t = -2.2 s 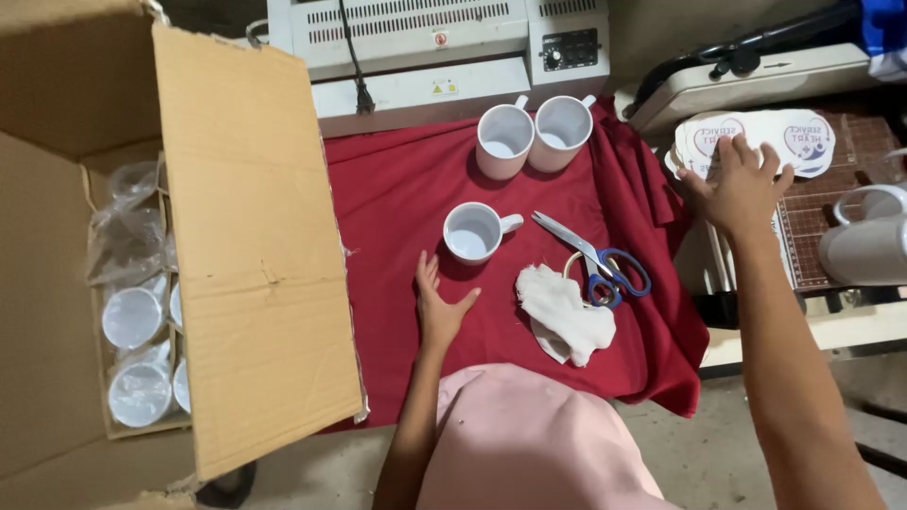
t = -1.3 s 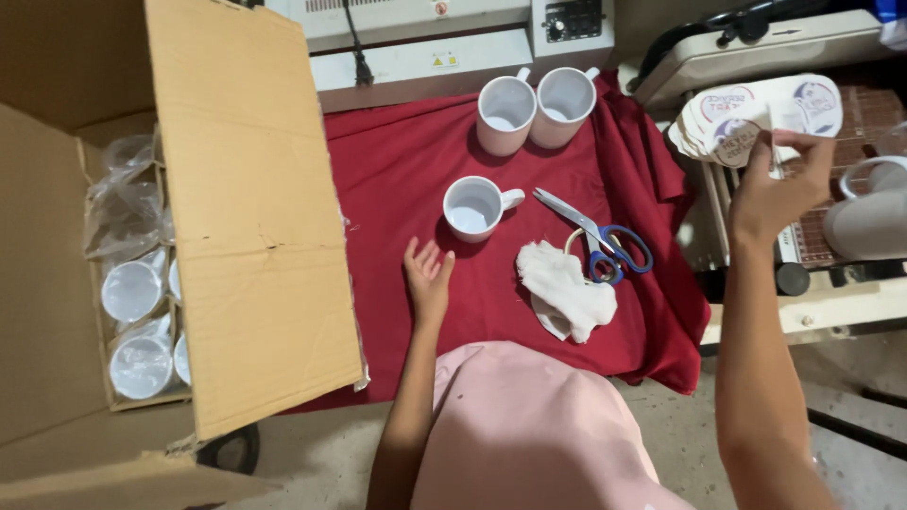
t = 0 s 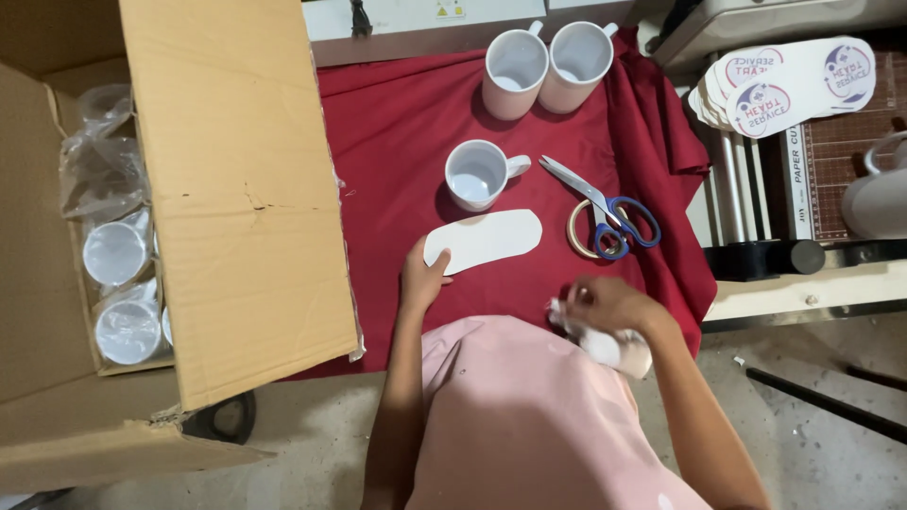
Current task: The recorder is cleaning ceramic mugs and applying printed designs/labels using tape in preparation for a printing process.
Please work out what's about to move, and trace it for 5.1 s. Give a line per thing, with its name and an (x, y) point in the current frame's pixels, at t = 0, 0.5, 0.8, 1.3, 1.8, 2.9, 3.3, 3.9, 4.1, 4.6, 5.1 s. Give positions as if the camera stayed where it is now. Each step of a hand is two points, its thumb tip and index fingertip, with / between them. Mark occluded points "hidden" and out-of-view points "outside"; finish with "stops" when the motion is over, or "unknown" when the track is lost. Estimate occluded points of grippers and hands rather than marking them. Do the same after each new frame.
white cleaning cloth: (602, 340) (594, 323) stops
blue-handled scissors: (604, 207) (608, 204) (600, 203) (606, 214) (609, 218) (589, 184) (589, 184) (589, 184) (589, 184) (589, 184) (609, 233)
roll of masking tape: (592, 229) (592, 229) (591, 224) (596, 200) (574, 208) (622, 247) (612, 237) (556, 245) (545, 255) (540, 261) (519, 259)
left hand: (448, 249)/(441, 234) (459, 261)/(422, 233) (510, 267)/(484, 236) (585, 265)/(584, 226) (544, 242)/(556, 247) (579, 289)/(619, 273) (590, 301)/(604, 242) (563, 272)/(521, 207) (560, 274)/(560, 235) (545, 257)/(549, 255) (536, 256)/(538, 252)
right hand: (575, 313)/(575, 302) (580, 250)/(601, 225) (581, 245)/(590, 232) (624, 231)/(599, 222) (598, 256)/(608, 223) (641, 178)/(626, 238) (636, 188)/(600, 204) (573, 254)/(585, 239) (575, 251)/(585, 239) (572, 251)/(578, 236) (604, 271)/(635, 236)

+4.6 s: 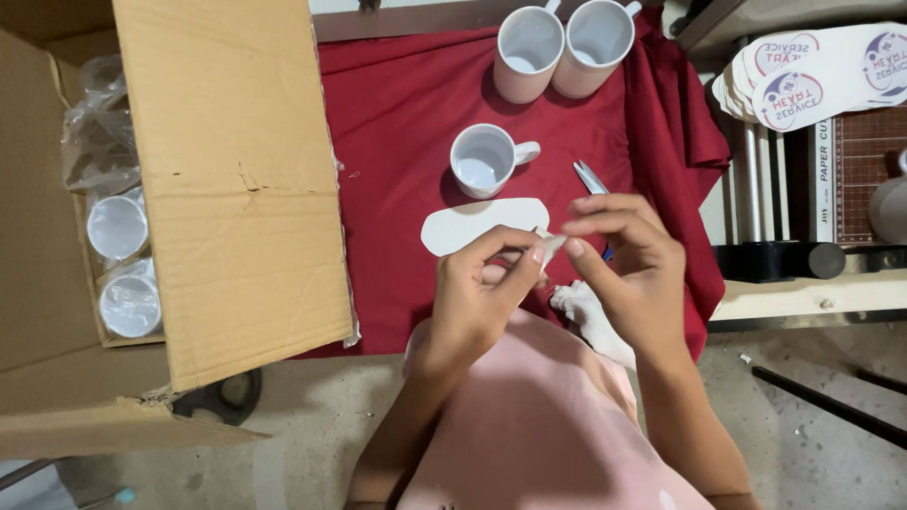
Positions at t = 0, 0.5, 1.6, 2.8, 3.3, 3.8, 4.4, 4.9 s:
blue-handled scissors: (592, 184) (617, 224) (570, 281) (575, 287) (591, 275) (577, 275) (574, 289) (586, 290)
roll of masking tape: (519, 258) (503, 259) (468, 271) (472, 271) (469, 270) (463, 208) (471, 225) (461, 224)
small piece of tape: hidden hidden hidden hidden (574, 224) (499, 245) hidden hidden
left hand: (538, 250)/(543, 248) (528, 249)/(532, 244) (502, 270)/(520, 247) (511, 269)/(520, 249) (510, 260)/(514, 248) (506, 267)/(479, 166) (503, 271)/(501, 208) (505, 260)/(478, 189)
right hand: (569, 244)/(575, 228) (609, 264)/(644, 229) (550, 382)/(581, 270) (558, 376)/(583, 276) (565, 349)/(600, 266) (618, 326)/(599, 262) (629, 342)/(596, 272) (601, 358)/(598, 264)

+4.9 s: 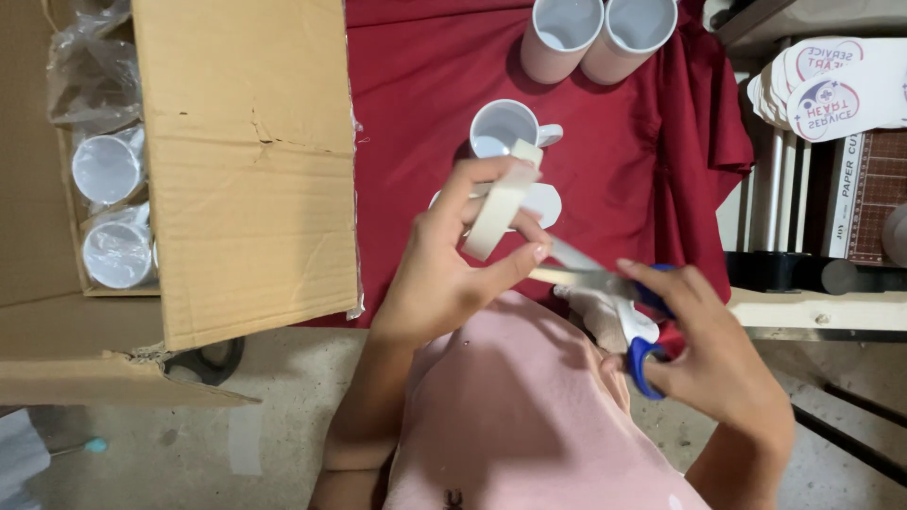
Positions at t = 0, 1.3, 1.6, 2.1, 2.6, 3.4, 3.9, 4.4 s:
blue-handled scissors: (612, 286) (679, 223) (625, 302) (603, 307) (610, 312) (609, 310) (649, 283) (638, 262)
roll of masking tape: (500, 207) (527, 267) (519, 277) (527, 279) (533, 277) (534, 278) (525, 293) (543, 267)
small piece of tape: hidden hidden hidden hidden hidden hidden (663, 170) (606, 221)
left hand: (543, 249)/(523, 170) (561, 332)/(539, 176) (557, 343)/(528, 169) (560, 339)/(528, 198) (570, 338)/(543, 199) (568, 334)/(546, 210) (560, 351)/(558, 212) (566, 316)/(580, 198)
right hand: (617, 356)/(625, 260) (632, 320)/(650, 213) (634, 413)/(600, 303) (605, 423)/(586, 314) (624, 424)/(579, 323) (595, 403)/(593, 317) (604, 361)/(622, 294) (605, 305)/(657, 252)

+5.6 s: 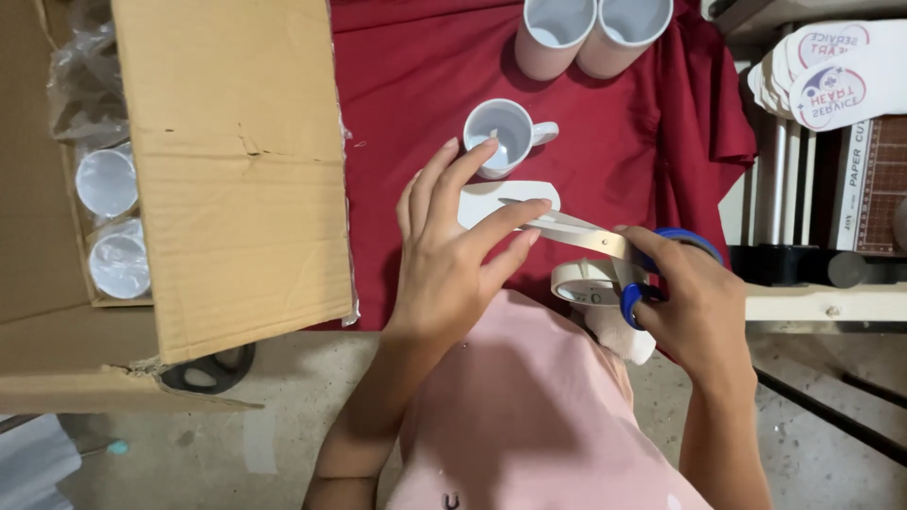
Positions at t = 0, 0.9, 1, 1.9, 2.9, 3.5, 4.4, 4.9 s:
blue-handled scissors: (609, 245) (603, 247) (603, 247) (603, 247) (618, 214) (629, 200) (626, 165) (626, 165)
small piece of tape: (493, 136) hidden hidden hidden hidden (556, 218) (566, 200) (575, 143)
small piece of tape: (543, 221) (536, 231) (533, 231) (533, 232) hidden (520, 213) hidden hidden
left hand: (532, 238)/(543, 211) (537, 241)/(528, 228) (535, 240)/(525, 224) (540, 239)/(531, 223) (532, 224)/(529, 220) (501, 223)/(528, 204) (479, 219)/(484, 192) (460, 223)/(405, 177)
right hand: (638, 286)/(633, 228) (636, 286)/(625, 233) (636, 287)/(621, 233) (639, 288)/(621, 235) (629, 259)/(631, 211) (613, 244)/(646, 188) (564, 208)/(560, 203) (546, 225)/(584, 151)

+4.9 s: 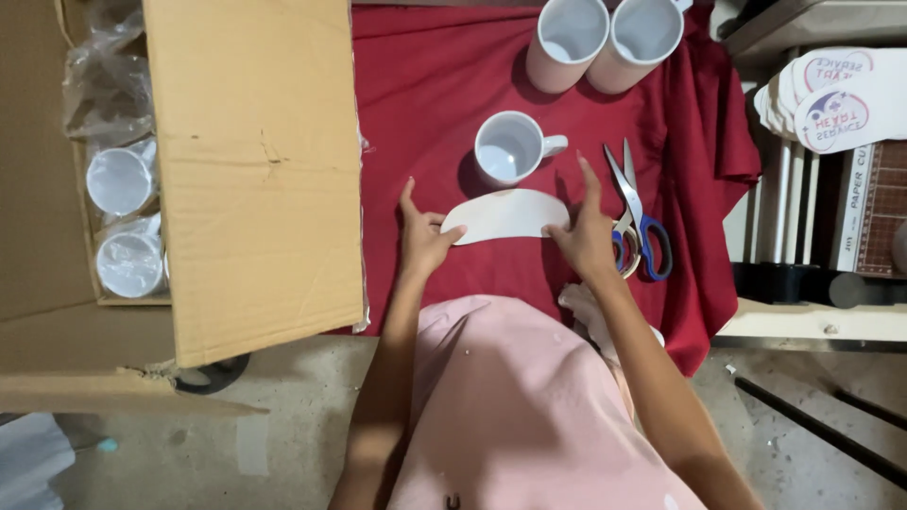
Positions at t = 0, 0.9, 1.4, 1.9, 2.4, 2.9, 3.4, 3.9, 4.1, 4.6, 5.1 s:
white ceramic mug: (509, 149) (498, 144) (504, 167) (553, 211) (595, 254) (640, 320) (680, 360) (638, 316) (626, 310) (558, 303) (670, 356)
printed paper label: (506, 215) (488, 180) (495, 185) (537, 225) (566, 257) (602, 326) (665, 408) (650, 397) (626, 386) (602, 401) (673, 443)
small piece of tape: (581, 153) (532, 91) (573, 121) (642, 118) (643, 116) (668, 124) (721, 146) (607, 330) (603, 320) (588, 316) (601, 318)
left hand: (463, 229)/(408, 182) (466, 140)/(462, 115) (478, 164)/(467, 110) (508, 235)/(511, 133) (519, 257)/(556, 144) (554, 326)/(577, 168) (543, 349)/(578, 210) (529, 345)/(557, 263) (525, 344)/(545, 248) (515, 358)/(520, 239) (546, 378)/(498, 203)
right hand: (549, 233)/(590, 161) (504, 195)/(540, 96) (523, 215)/(578, 124) (564, 250)/(644, 123) (571, 260)/(646, 127) (600, 300)/(668, 128) (606, 305)/(731, 169) (609, 335)/(623, 322) (596, 326)/(620, 309) (566, 334)/(598, 309) (586, 333)/(622, 317)

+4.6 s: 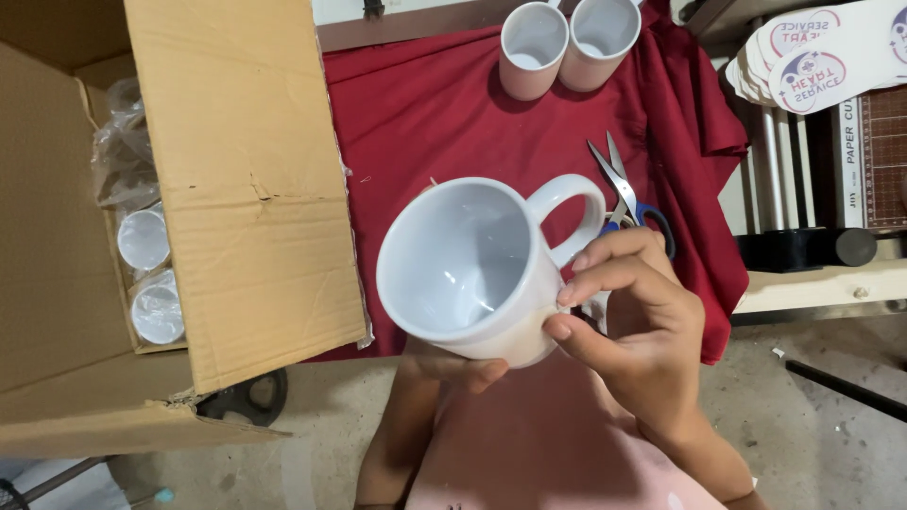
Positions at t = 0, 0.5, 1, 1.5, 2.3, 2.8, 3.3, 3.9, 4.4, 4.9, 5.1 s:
white ceramic mug: (475, 272) (484, 270) (487, 267) (493, 262) (475, 161) (470, 170) (474, 175) (470, 176) (471, 178) (568, 168) (597, 162)
printed paper label: (510, 344) (524, 347) (529, 347) (521, 328) (475, 170) (469, 178) (477, 195) (470, 192) (471, 191) (567, 174) (591, 172)
small piece of tape: (563, 306) (576, 307) (593, 335) (556, 241) (519, 148) (512, 159) hidden hidden hidden hidden hidden
small piece of tape: (432, 181) (419, 177) (425, 176) (448, 160) hidden hidden hidden hidden hidden hidden hidden
left hand: (504, 354)/(502, 246) (525, 365)/(464, 212) (473, 295)/(476, 184) (436, 244)/(484, 201) (434, 165)/(477, 155) (420, 177)/(467, 161) (430, 191)/(459, 150) (421, 192)/(451, 159) (416, 190)/(460, 166) (493, 203)/(506, 160) (533, 224)/(526, 168)
right hand: (545, 325)/(570, 299) (565, 323)/(594, 304) (573, 344)/(626, 261) (565, 301)/(629, 228) (513, 153)/(537, 125) (509, 169)/(547, 137) (534, 159)/(567, 140) (540, 221)/(519, 176) (496, 253)/(499, 206) (583, 230)/(580, 151) (625, 224)/(586, 163)

